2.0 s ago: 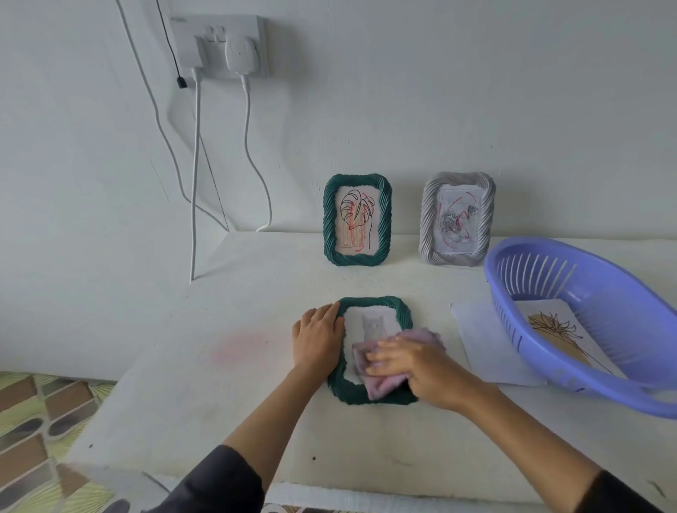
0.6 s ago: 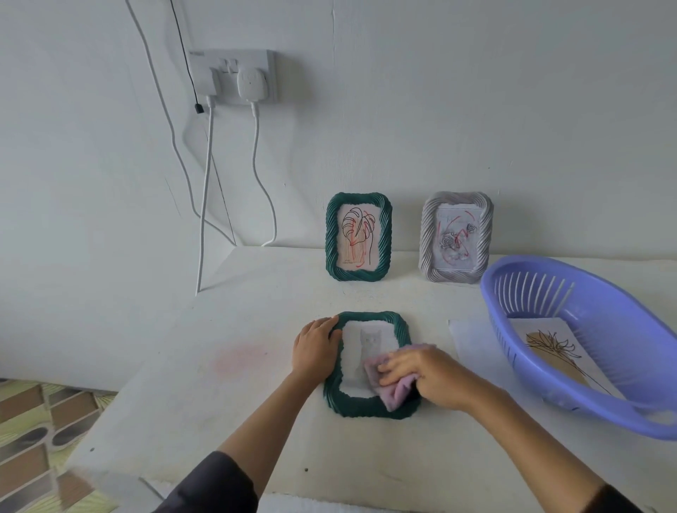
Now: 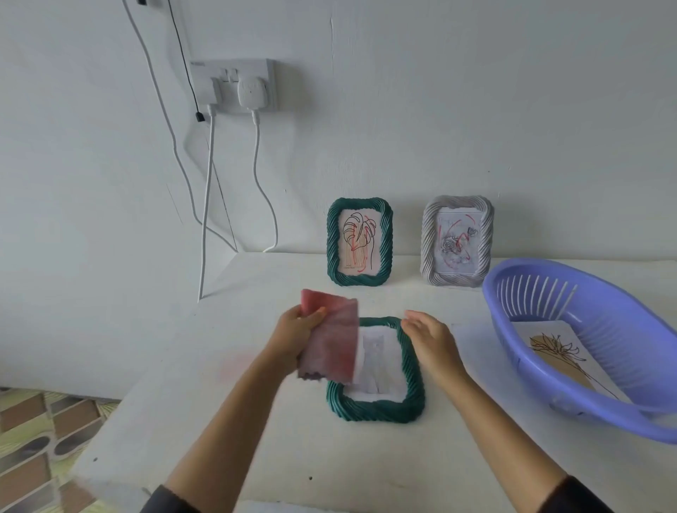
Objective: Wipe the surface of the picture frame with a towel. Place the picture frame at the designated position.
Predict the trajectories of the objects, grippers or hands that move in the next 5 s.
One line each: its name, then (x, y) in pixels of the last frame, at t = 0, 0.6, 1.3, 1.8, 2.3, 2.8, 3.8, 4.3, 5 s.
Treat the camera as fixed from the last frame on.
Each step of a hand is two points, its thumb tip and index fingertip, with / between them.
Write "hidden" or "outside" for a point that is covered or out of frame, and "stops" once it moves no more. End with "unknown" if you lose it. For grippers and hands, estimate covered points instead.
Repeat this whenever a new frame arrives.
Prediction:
pink tie-dye towel: (329, 336) (275, 352) (265, 346) stops
green frame with cat drawing: (376, 369) (375, 369) (374, 369) (344, 300) (273, 232) (273, 238) stops
green rope-pattern picture frame: (360, 241) (360, 241) (360, 241) (360, 241) (360, 241) (360, 241) (360, 241) (360, 244) (381, 277)
paper with leaf drawing: (360, 241) (360, 241) (360, 241) (360, 241) (360, 241) (360, 241) (360, 241) (360, 245) (379, 275)
left hand: (324, 312)/(325, 314) (280, 314)/(260, 296) (339, 349)/(329, 351) (317, 301)/(306, 281) (251, 241)/(246, 225) (254, 247)/(250, 234) (289, 230)/(292, 216) (331, 261)/(333, 224) (345, 293)/(351, 267)
right hand: (401, 322)/(401, 314) (405, 350)/(412, 327) (399, 358)/(421, 371) (370, 302)/(368, 290) (294, 239)/(294, 230) (293, 245)/(296, 239) (354, 231)/(355, 222) (382, 260)/(396, 225) (405, 281)/(418, 243)

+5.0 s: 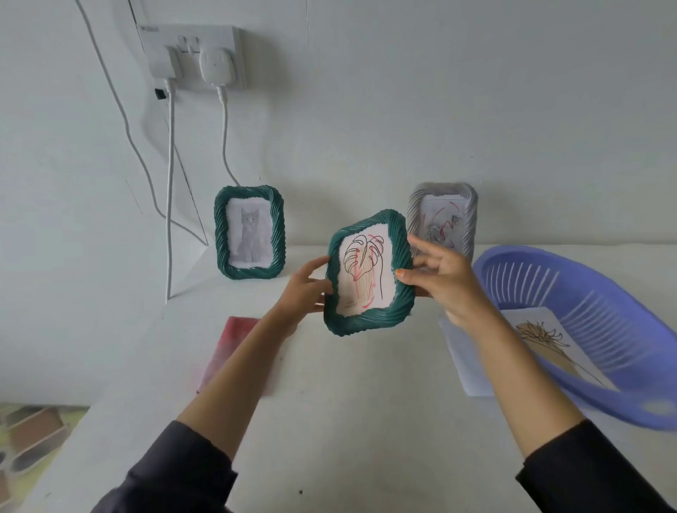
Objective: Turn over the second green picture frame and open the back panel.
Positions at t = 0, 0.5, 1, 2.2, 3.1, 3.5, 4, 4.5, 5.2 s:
green rope-pattern picture frame: (368, 272) (387, 341) (374, 352) (378, 365) (375, 362) (376, 363) (377, 365) (380, 365) (383, 361)
brown cardboard back panel: hidden hidden (372, 351) (376, 363) (374, 361) (374, 361) (375, 362) (380, 363) (383, 355)
left hand: (329, 290)/(335, 262) (366, 269)/(377, 273) (334, 333)/(339, 317) (344, 316)/(343, 314) (344, 324)/(343, 324) (352, 387)/(348, 378) (347, 415)/(349, 400) (349, 367)/(350, 357) (349, 339)/(353, 338)
right hand: (395, 276)/(407, 235) (367, 315)/(368, 300) (374, 357)/(372, 334) (402, 315)/(400, 321) (402, 320)/(396, 317) (411, 378)/(405, 373) (404, 420)/(409, 408) (413, 389)/(409, 385) (416, 358)/(413, 344)

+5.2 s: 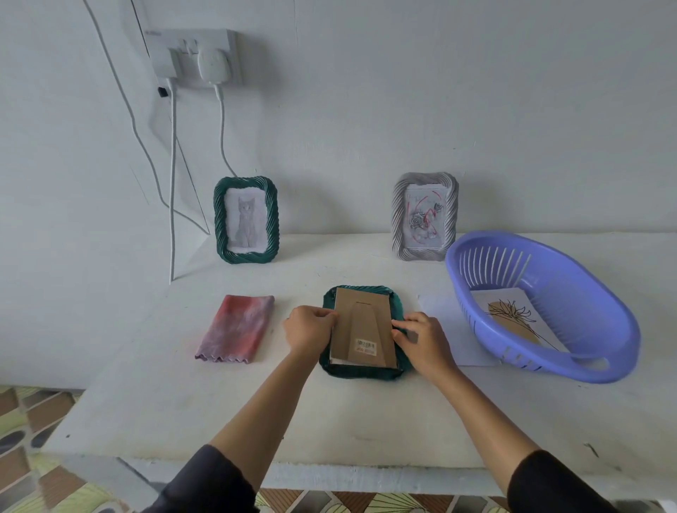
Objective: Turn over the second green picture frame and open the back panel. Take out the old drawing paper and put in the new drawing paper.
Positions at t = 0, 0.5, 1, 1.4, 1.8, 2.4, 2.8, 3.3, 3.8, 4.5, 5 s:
brown cardboard back panel: (363, 328) (350, 308) (289, 320) (291, 325) stops
paper with leaf drawing: hidden (358, 335) (358, 335) (358, 335) (358, 335) (358, 335) (358, 335) (357, 333) (358, 331) (414, 309) (455, 326)
purple plastic basket: (542, 306) (542, 306) (542, 306) (542, 306) (542, 306) (542, 306) (542, 306) (542, 306) (542, 306) (545, 302) (561, 298)
left hand: (332, 313)/(337, 313) (320, 301)/(325, 285) (260, 313)/(266, 301) (264, 313)/(271, 308) (242, 312)/(239, 299) (254, 317)/(264, 300) (261, 315)/(271, 300) (339, 323)/(328, 313) (336, 325)/(332, 316) (382, 302)/(379, 293) (432, 319)/(417, 303)
right hand: (393, 331)/(392, 319) (391, 329)/(389, 315) (388, 330)/(387, 316) (387, 330)/(387, 317) (388, 330)/(388, 315) (388, 331)/(388, 317) (388, 331)/(386, 316) (386, 330)/(385, 316) (384, 327)/(387, 310) (468, 314)/(475, 272) (475, 303)/(480, 258)

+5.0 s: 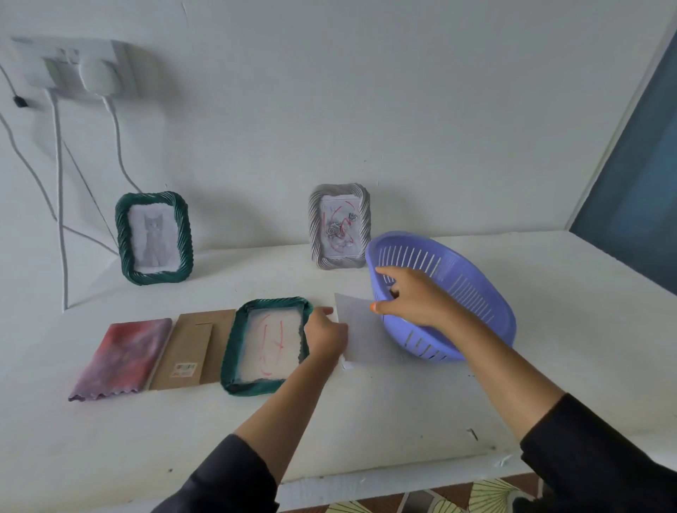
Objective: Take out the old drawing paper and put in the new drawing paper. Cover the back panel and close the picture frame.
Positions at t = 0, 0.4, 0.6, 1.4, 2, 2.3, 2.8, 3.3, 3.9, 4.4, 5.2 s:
brown cardboard back panel: (194, 348) (194, 348) (194, 348) (194, 348) (194, 348) (194, 348) (194, 348) (194, 348) (200, 350) (201, 343) (273, 333)
paper with leaf drawing: (365, 330) (366, 339) (355, 339) stops
paper with yellow flower drawing: (421, 314) (421, 314) (420, 320) (433, 300) (253, 309) (235, 336) (230, 343) (203, 345) (146, 352) stops
left hand: (341, 326)/(330, 311) (348, 321)/(336, 310) (345, 294)/(341, 293) (362, 269)/(360, 269) (248, 305)/(254, 310) (237, 328)/(235, 331) (252, 345)/(245, 322) (236, 337)/(235, 326) (199, 342)/(178, 325) (209, 337)/(175, 315) (268, 326)/(252, 306)
right hand: (369, 307)/(377, 263) (355, 311)/(369, 281) (414, 304)/(430, 302) (434, 274)/(450, 284) (298, 298)/(307, 276) (287, 332)/(297, 316) (290, 340)/(301, 318) (288, 343)/(296, 322) (288, 347)/(297, 324) (289, 346)/(295, 324) (299, 320)/(300, 311)

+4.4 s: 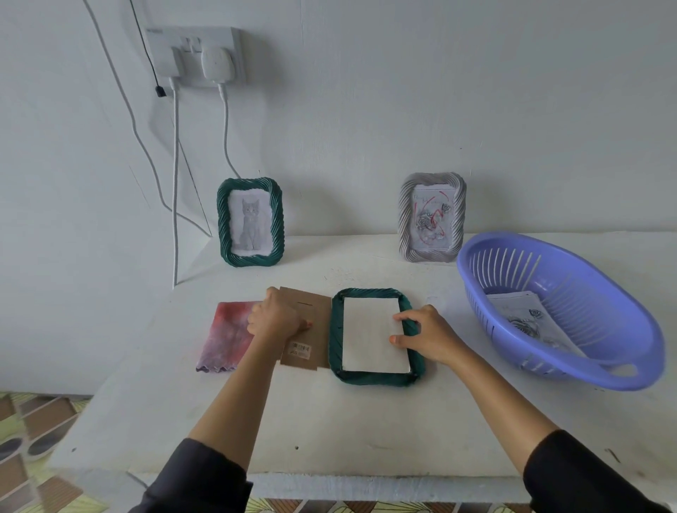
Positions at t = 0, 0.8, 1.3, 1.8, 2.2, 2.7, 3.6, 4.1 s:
brown cardboard back panel: (303, 328) (375, 324) (376, 329) (377, 331) (376, 334) stops
left hand: (311, 322)/(277, 298) (374, 317)/(352, 295) (378, 320)/(362, 314) (379, 317)/(363, 318) (381, 320)/(356, 316) (365, 317)/(353, 319) (348, 360)/(340, 355) (351, 364)/(340, 354)
right hand: (390, 338)/(392, 316) (401, 313)/(400, 304) (402, 319)/(397, 312) (407, 319)/(396, 318) (405, 317)/(401, 318) (407, 318)/(404, 319) (396, 368)/(415, 363) (397, 380)/(400, 361)

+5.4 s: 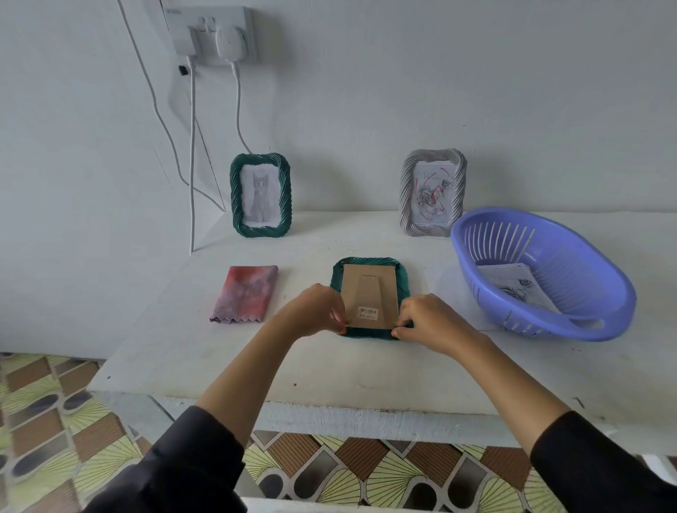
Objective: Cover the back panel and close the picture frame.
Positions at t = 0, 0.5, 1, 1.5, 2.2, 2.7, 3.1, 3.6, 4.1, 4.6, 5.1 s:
left hand: (345, 329)/(346, 321) (343, 323)/(343, 324) (343, 323)/(347, 322) (343, 324)/(345, 323) (341, 322)/(343, 324) (343, 317)/(345, 314) (336, 276)/(342, 275) (346, 262)/(347, 262) (347, 263)/(346, 256) stops
right hand: (394, 330)/(410, 331) (397, 321)/(411, 330) (395, 322)/(405, 329) (388, 324)/(387, 317) (392, 324)/(415, 327) (391, 323)/(395, 324) (397, 282)/(394, 278) (400, 271)/(398, 276) (407, 267)/(401, 265) (396, 264)/(396, 257) (396, 267)/(392, 267)

